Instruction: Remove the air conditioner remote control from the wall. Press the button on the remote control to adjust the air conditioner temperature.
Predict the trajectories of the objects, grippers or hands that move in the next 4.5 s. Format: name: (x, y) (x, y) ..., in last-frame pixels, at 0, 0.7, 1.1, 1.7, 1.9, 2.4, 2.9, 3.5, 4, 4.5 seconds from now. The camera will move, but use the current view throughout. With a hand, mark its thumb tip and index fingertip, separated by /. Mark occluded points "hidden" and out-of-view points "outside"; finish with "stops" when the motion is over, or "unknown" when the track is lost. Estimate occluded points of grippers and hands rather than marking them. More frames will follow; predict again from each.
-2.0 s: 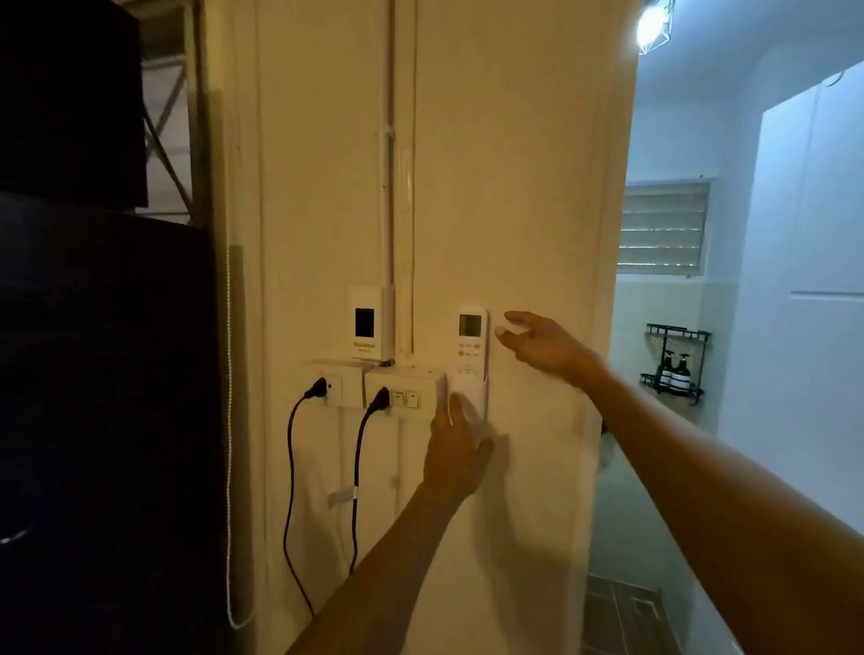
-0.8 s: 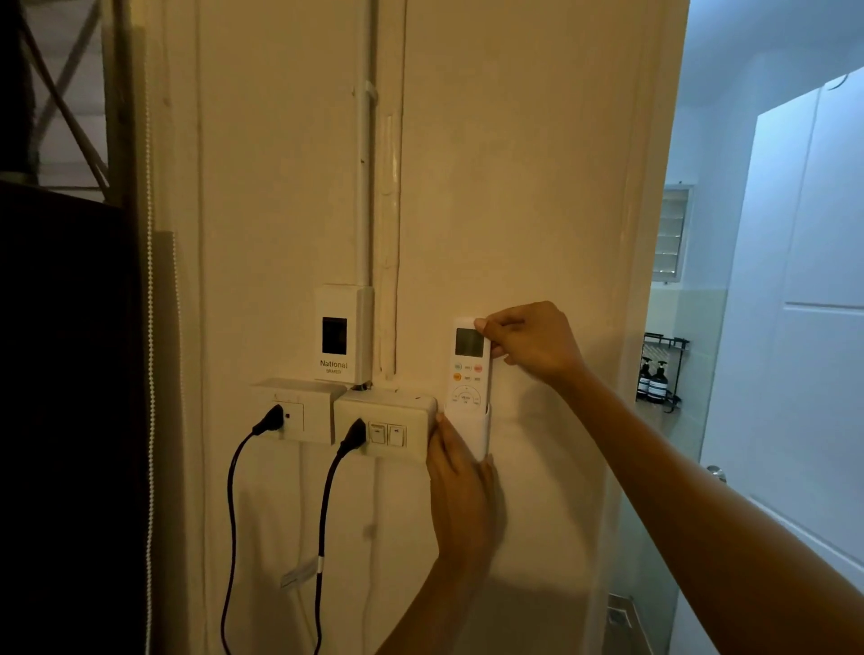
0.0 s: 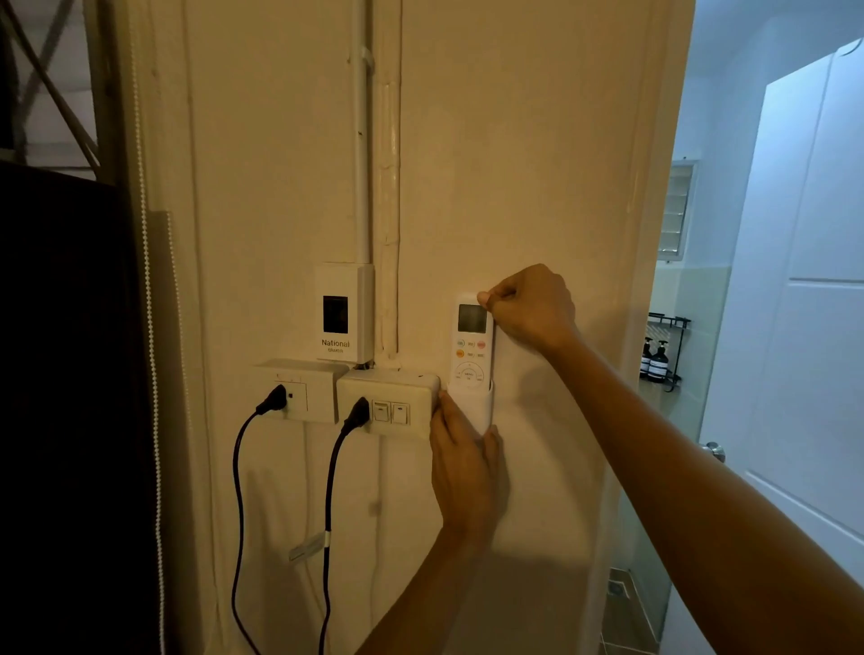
white AUX air conditioner remote: (471, 362) (473, 360) (472, 342) (491, 317) (496, 342) (492, 411) (480, 457) (369, 554) hidden hidden
left hand: (494, 425)/(444, 389) (496, 432)/(451, 398) (497, 432)/(450, 396) (494, 432)/(449, 393) (488, 435)/(451, 391) (461, 414)/(474, 412) (467, 448)/(486, 453) (317, 570)/(366, 577) unknown
right hand: (483, 293)/(487, 308) (488, 296)/(486, 307) (484, 269)/(490, 288) (509, 238)/(513, 258) (510, 262)/(517, 283) (499, 321)/(503, 344) (487, 353)/(483, 367) (380, 372)/(376, 389) unknown

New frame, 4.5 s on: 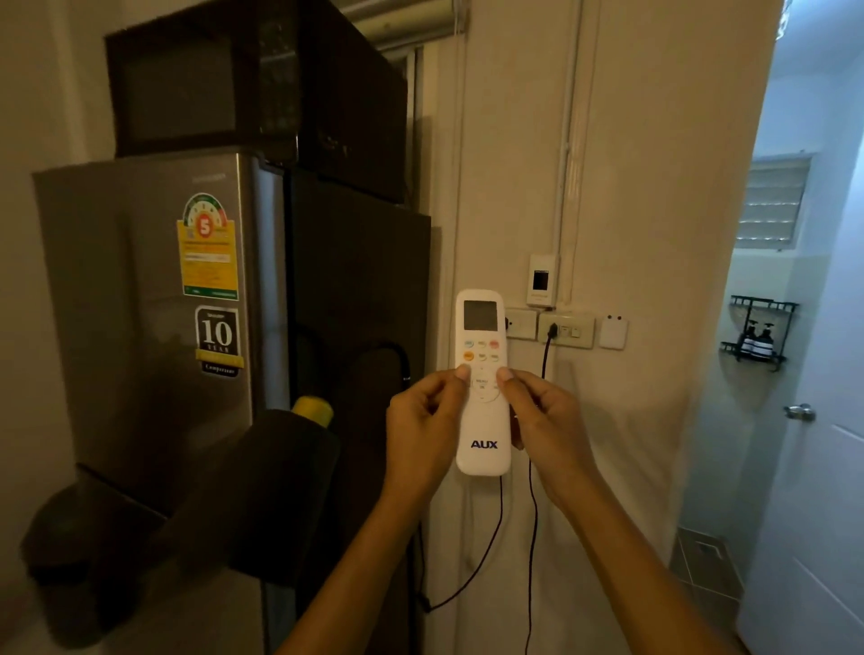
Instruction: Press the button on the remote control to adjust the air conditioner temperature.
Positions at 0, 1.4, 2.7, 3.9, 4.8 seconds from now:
white AUX air conditioner remote: (482, 382) (426, 182) (421, 129) (433, 100) (430, 90)
left hand: (466, 373)/(477, 370) (404, 173)/(417, 169) (402, 115)/(413, 103) (408, 89)/(427, 77) (403, 75)/(426, 70)
right hand: (500, 377)/(490, 365) (441, 173)/(429, 168) (436, 99)/(428, 112) (448, 61)/(441, 82) (445, 48)/(436, 76)

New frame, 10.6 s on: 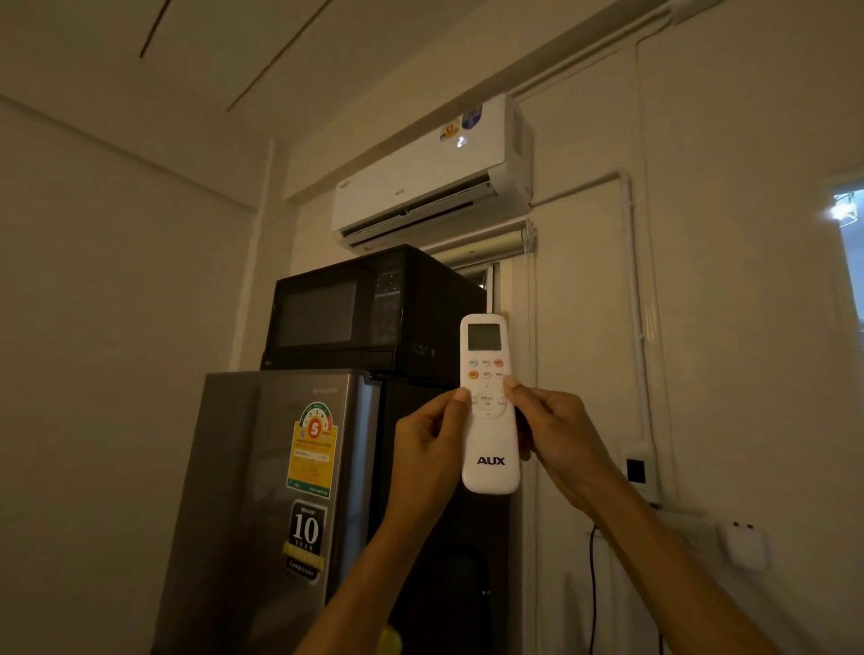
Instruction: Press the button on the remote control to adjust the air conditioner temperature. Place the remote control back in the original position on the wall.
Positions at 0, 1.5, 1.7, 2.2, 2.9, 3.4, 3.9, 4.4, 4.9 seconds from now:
white AUX air conditioner remote: (487, 402) (704, 558) (714, 561) (726, 545) (757, 502) (746, 481) (740, 499) (741, 512) (742, 514)
left hand: (467, 398)/(483, 389) (720, 586)/(707, 547) (724, 584)/(713, 548) (725, 565)/(725, 541) (746, 556)/(732, 538) (769, 560)/(722, 527) (773, 566)/(722, 528) (771, 560)/(731, 533) (773, 566)/(728, 532)
right hand: (506, 381)/(489, 390) (717, 546)/(699, 544) (729, 532)/(717, 543) (723, 489)/(723, 501) (754, 452)/(756, 464) (748, 435)/(751, 442) (735, 453)/(737, 458) (736, 462)/(739, 461) (736, 463)/(737, 461)

